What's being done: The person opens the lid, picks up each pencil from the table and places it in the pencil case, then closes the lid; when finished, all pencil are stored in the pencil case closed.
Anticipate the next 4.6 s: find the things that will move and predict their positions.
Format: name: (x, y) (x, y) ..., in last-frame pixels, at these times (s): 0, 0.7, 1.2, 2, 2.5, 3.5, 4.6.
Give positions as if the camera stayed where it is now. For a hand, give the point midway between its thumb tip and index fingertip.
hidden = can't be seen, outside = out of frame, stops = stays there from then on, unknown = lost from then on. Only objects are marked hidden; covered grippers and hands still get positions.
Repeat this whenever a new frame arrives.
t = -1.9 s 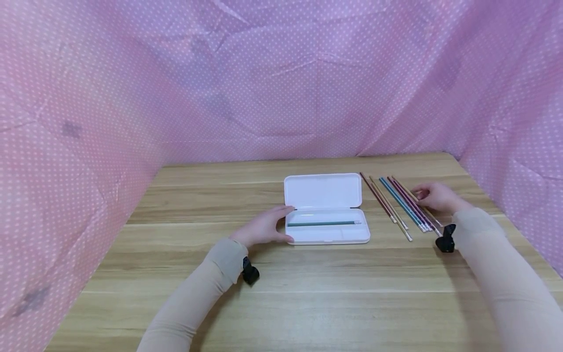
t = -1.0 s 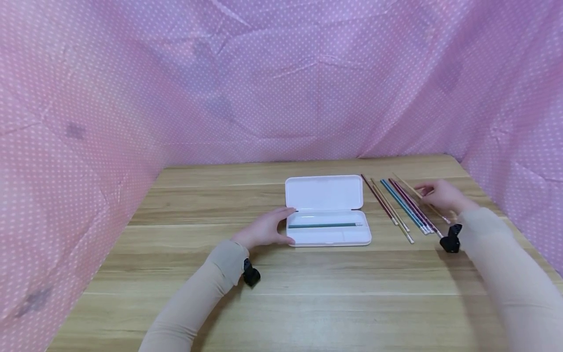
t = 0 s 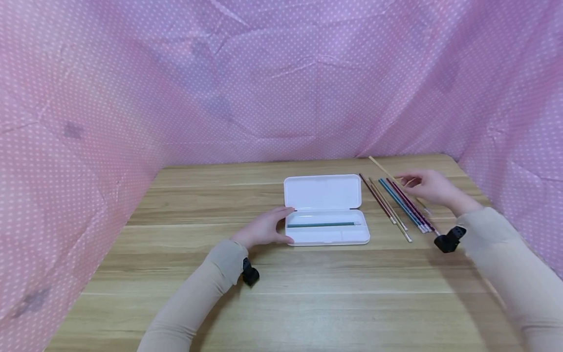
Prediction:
yellow pencil: (399, 184) (357, 199) (339, 206) (326, 214) (324, 219) stops
right hand: (401, 184) (361, 200) (340, 207) (328, 215) (327, 218) (323, 221) (349, 209)

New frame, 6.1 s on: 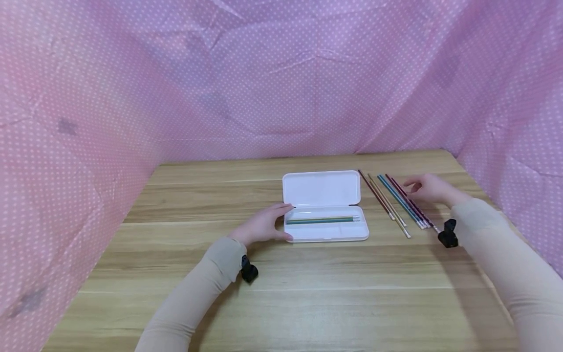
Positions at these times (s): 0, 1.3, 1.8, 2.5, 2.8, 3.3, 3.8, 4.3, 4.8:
red pencil: (413, 203) (413, 202) (416, 199) (420, 198) (417, 193) (409, 191) (401, 188) (387, 187) (365, 197)
right hand: (408, 192) (412, 198) (415, 200) (416, 195) (413, 191) (402, 188) (396, 184) (382, 186) (360, 197)

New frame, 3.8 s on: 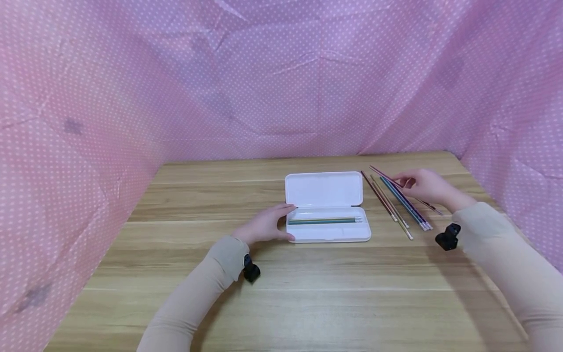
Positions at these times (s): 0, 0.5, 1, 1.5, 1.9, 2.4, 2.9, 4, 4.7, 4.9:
red pencil: (404, 189) (389, 188) (367, 197) (346, 205) (337, 210) (328, 215) stops
right hand: (399, 185) (385, 187) (363, 198) (342, 207) (330, 213) (323, 216) (317, 219) (318, 217) (333, 213) (338, 212)

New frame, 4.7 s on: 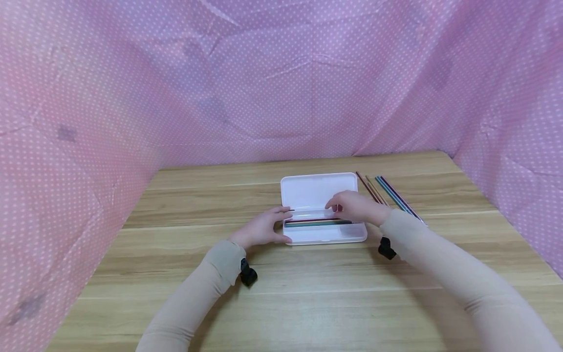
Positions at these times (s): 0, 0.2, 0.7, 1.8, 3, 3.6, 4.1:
right hand: (328, 214) (333, 213) (350, 209) (385, 203) (406, 193) (403, 194) (403, 198)

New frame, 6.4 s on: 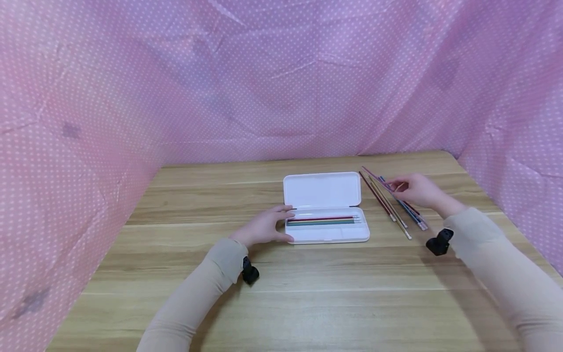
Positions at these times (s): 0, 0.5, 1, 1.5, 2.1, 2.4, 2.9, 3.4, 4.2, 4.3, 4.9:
magenta pencil: (394, 195) (379, 193) (367, 199) (356, 200) (336, 206) (329, 209) (326, 211) (324, 215) stops
right hand: (391, 190) (376, 193) (364, 200) (354, 201) (333, 208) (326, 211) (323, 214) (321, 217) stops

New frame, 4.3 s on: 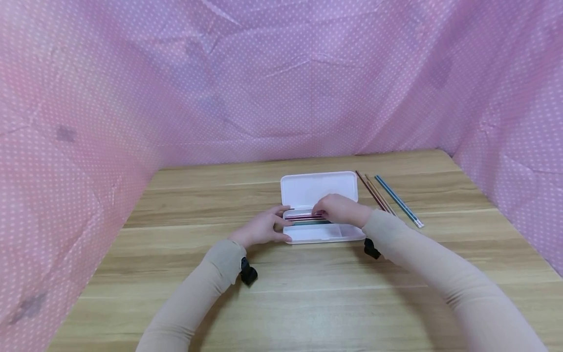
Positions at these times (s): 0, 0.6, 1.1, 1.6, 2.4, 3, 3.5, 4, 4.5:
left hand: (291, 234) (291, 234) (291, 234) (290, 235) (291, 235) (291, 235) (290, 230) (282, 222) unknown
right hand: (316, 216) (316, 219) (325, 210) (346, 206) (375, 199) (399, 194) (403, 192) (393, 193) (393, 193)

